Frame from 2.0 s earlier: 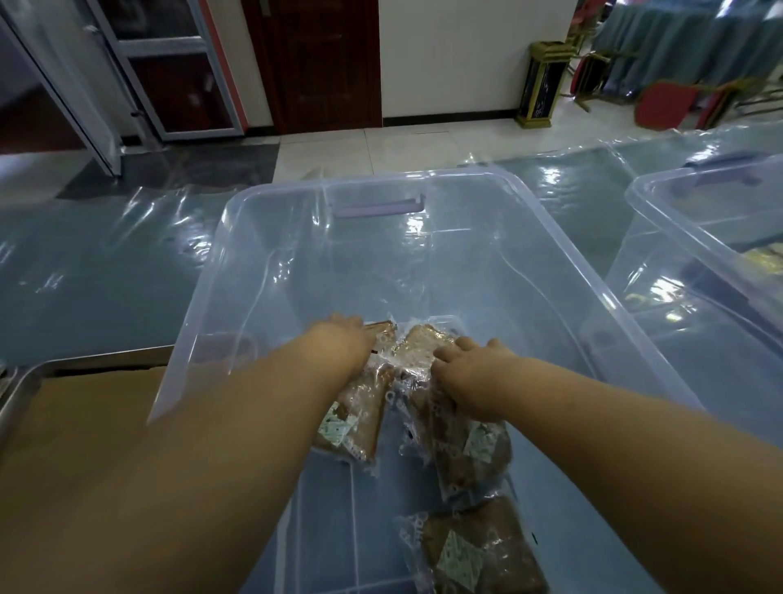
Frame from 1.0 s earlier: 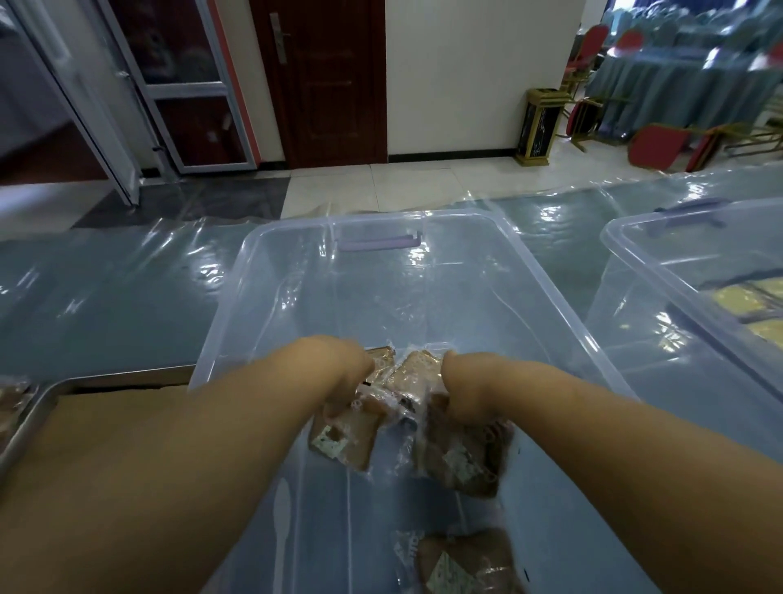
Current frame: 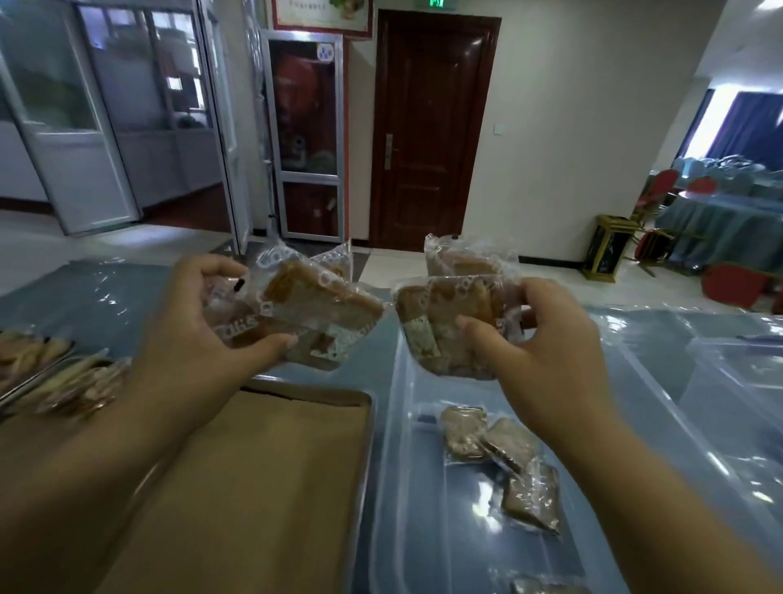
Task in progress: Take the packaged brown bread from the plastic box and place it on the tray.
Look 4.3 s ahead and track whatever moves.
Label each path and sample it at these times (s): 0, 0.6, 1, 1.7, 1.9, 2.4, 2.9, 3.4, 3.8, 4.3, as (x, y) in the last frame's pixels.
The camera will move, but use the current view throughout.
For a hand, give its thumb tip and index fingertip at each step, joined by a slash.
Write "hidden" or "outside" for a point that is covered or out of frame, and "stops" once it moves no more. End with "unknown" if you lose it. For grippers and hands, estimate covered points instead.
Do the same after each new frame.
packaged brown bread slice: (321, 314) (220, 425) (279, 390) (306, 409) (309, 407) (287, 411) (293, 418) stops
packaged brown bread slice: (245, 312) (187, 412) (247, 415) (322, 420) (327, 412) (322, 425) stops
packaged brown bread slice: (450, 325) (269, 456) (309, 418) (352, 432) (355, 424) (345, 417) (351, 429) stops
packaged brown bread slice: (471, 269) (284, 414) (327, 393) (357, 406) (355, 398) (342, 399) hidden hidden hidden hidden
left hand: (300, 344)/(253, 272) (210, 439)/(191, 386) (275, 403)/(257, 381) (305, 445)/(311, 416) (316, 434)/(319, 408) (284, 456)/(290, 422) (201, 441)/(209, 422) (466, 495)/(460, 462) (513, 511)/(504, 480) (500, 437)/(492, 426)
right hand: (462, 316)/(483, 300) (271, 427)/(287, 420) (306, 405)/(324, 401) (348, 424)/(360, 406) (356, 417)/(352, 405) (330, 435)/(330, 426) (241, 441)/(263, 409) (524, 459)/(522, 407) (587, 520)/(568, 474) (581, 556)/(538, 513)

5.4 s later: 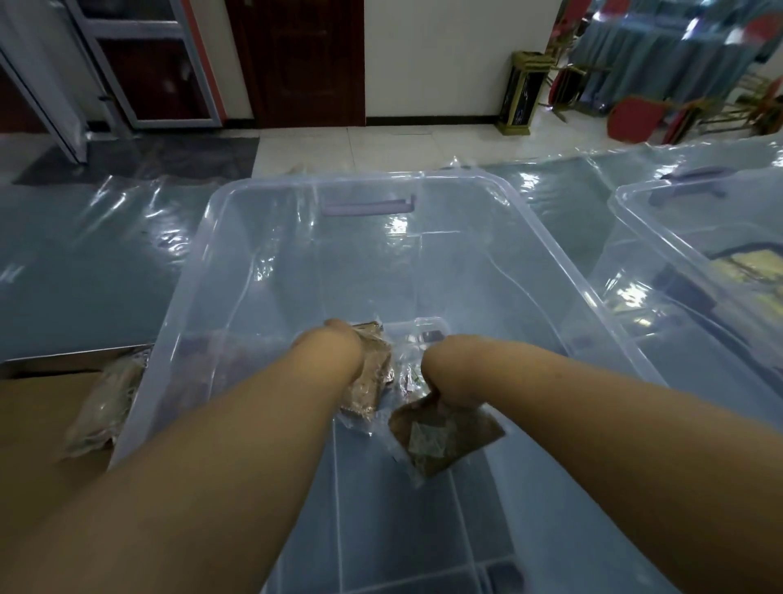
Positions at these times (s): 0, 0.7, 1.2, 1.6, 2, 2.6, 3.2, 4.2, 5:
packaged brown bread slice: (365, 349) (362, 374) (342, 360) (287, 252) hidden outside outside outside outside
packaged brown bread slice: (365, 382) (346, 400) (336, 384) (290, 288) hidden outside outside (21, 395) outside
packaged brown bread slice: (443, 432) (420, 444) (442, 413) (411, 322) (78, 256) outside (73, 365) (147, 376) (117, 387)
packaged brown bread slice: (414, 374) (433, 432) (441, 391) (424, 276) (194, 156) outside (105, 344) (173, 385) (139, 389)
left hand: (342, 376)/(330, 340) (361, 391)/(337, 337) (335, 353)/(327, 338) (281, 278)/(258, 231) unknown
right hand: (445, 399)/(442, 391) (420, 430)/(435, 397) (435, 399)/(428, 348) (441, 299)/(447, 253) unknown

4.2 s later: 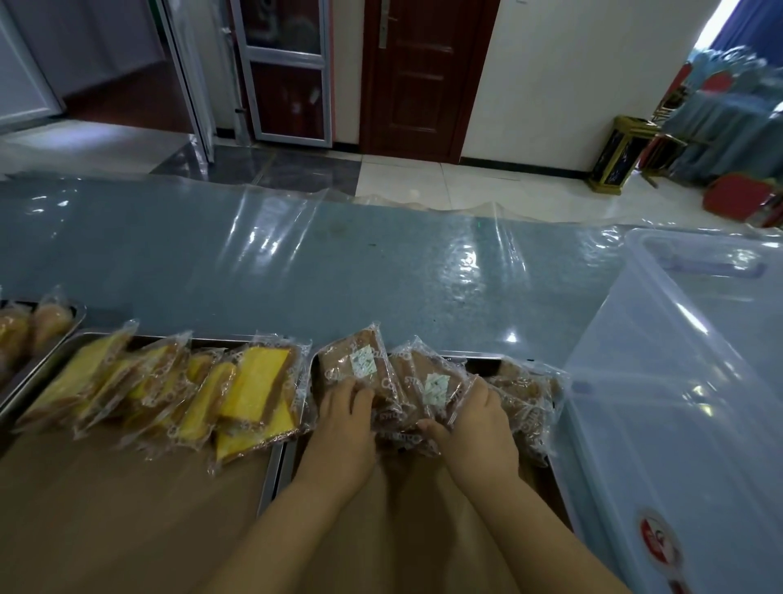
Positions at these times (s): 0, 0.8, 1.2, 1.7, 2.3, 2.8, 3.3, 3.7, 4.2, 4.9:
packaged brown bread slice: (355, 367) (352, 393) (352, 476) outside outside outside outside stops
packaged brown bread slice: (373, 386) (390, 400) (416, 463) outside outside outside outside stops
packaged brown bread slice: (431, 386) (433, 393) (389, 391) (389, 391) (389, 391) (389, 391) (389, 391) (384, 388) (387, 406) (370, 553)
packaged brown bread slice: (450, 398) (456, 399) (437, 390) (437, 390) (437, 390) (437, 390) (437, 390) (435, 395) (439, 401) (493, 498)
left hand: (373, 421)/(372, 378) (341, 427)/(341, 383) (360, 537)/(358, 491) outside outside outside (409, 548)/(394, 508) (411, 454)/(407, 392) (388, 449)/(398, 399) (340, 551)/(336, 533)
right hand: (419, 416)/(475, 372) (438, 445)/(452, 402) (469, 508)/(485, 492) outside outside outside (483, 485)/(492, 458) (453, 399)/(488, 359) (458, 404)/(462, 387) (568, 575)/(551, 562)

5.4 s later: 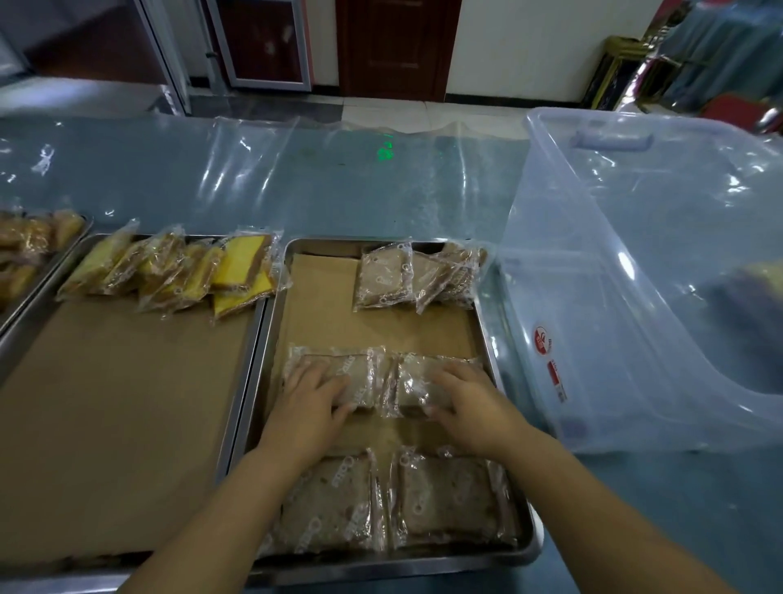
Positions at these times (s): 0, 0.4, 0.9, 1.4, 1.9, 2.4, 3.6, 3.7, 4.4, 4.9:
packaged brown bread slice: (384, 276) (384, 276) (384, 276) (383, 263) (360, 305) (330, 311) (336, 246) stops
packaged brown bread slice: (428, 278) (428, 278) (428, 278) (425, 273) (419, 271) (347, 274) (327, 266) stops
packaged brown bread slice: (458, 282) (458, 282) (458, 282) (458, 282) (458, 282) (458, 282) (439, 279) (437, 276) (420, 340) (414, 341)
packaged brown bread slice: (464, 260) (464, 260) (464, 260) (464, 260) (464, 260) (464, 260) (464, 260) (464, 260) (445, 245) (416, 279)
packaged brown bread slice: (336, 380) (337, 408) (339, 423) stops
packaged brown bread slice: (431, 383) (435, 405) stops
left hand: (351, 400)/(348, 365) (346, 411)/(346, 402) (373, 301)/(366, 295) (389, 290)/(382, 267) (366, 327)/(364, 302) (345, 343)/(330, 322) (413, 297)/(418, 269) (408, 285)/(412, 269) (410, 315)/(413, 295) (347, 294)/(349, 284)
right hand: (426, 404)/(422, 367) (424, 415)/(418, 406) (423, 292)/(440, 278) (422, 291)/(441, 268) (444, 280)/(451, 252) (381, 281)/(392, 260) (462, 266)/(460, 257) (471, 254)/(466, 260) (466, 255)/(466, 243) (421, 298)/(411, 283)

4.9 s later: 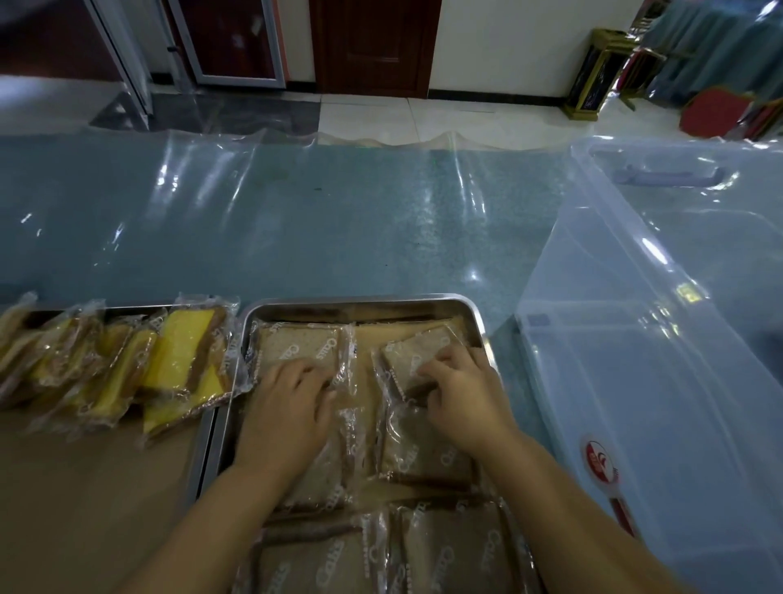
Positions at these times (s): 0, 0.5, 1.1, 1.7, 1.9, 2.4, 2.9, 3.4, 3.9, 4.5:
packaged brown bread slice: (312, 465) (312, 465) (296, 471) (301, 444) stops
packaged brown bread slice: (423, 446) (423, 446) (428, 432) (434, 427) (437, 433) stops
packaged brown bread slice: (420, 358) (423, 339) stops
left hand: (330, 393)/(332, 375) (331, 382)/(331, 348) (323, 488)/(317, 465) (333, 461)/(326, 427) (326, 512)/(321, 481) outside/(332, 560) outside outside outside outside
right hand: (428, 390)/(415, 366) (398, 379)/(401, 343) (405, 454)/(403, 421) (428, 456)/(421, 422) (445, 502)/(438, 475) (446, 569)/(439, 534) outside outside outside outside

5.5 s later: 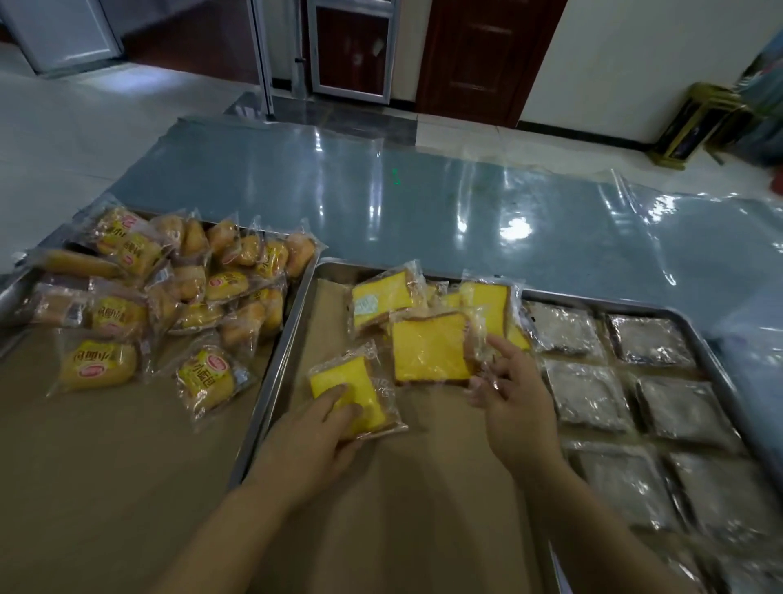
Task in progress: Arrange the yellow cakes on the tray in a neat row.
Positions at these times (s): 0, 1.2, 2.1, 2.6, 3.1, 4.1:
packaged yellow cake: (350, 392) (334, 517) (310, 561) stops
packaged yellow cake: (432, 347) (451, 512) (467, 571) stops
packaged yellow cake: (383, 298) (383, 298) (383, 298) (383, 297) (374, 319) (356, 427)
packaged yellow cake: (416, 315) (416, 315) (416, 315) (408, 324) (429, 326) (458, 441)
left hand: (351, 465)/(353, 430) outside/(372, 518) (375, 377)/(371, 344) (372, 328)/(376, 294) (345, 318)/(352, 293) (377, 449)/(383, 421)
right hand: (472, 379)/(482, 335) (449, 564)/(439, 501) (440, 366)/(446, 337) (417, 314)/(434, 296) (451, 331)/(460, 310) (452, 470)/(448, 427)

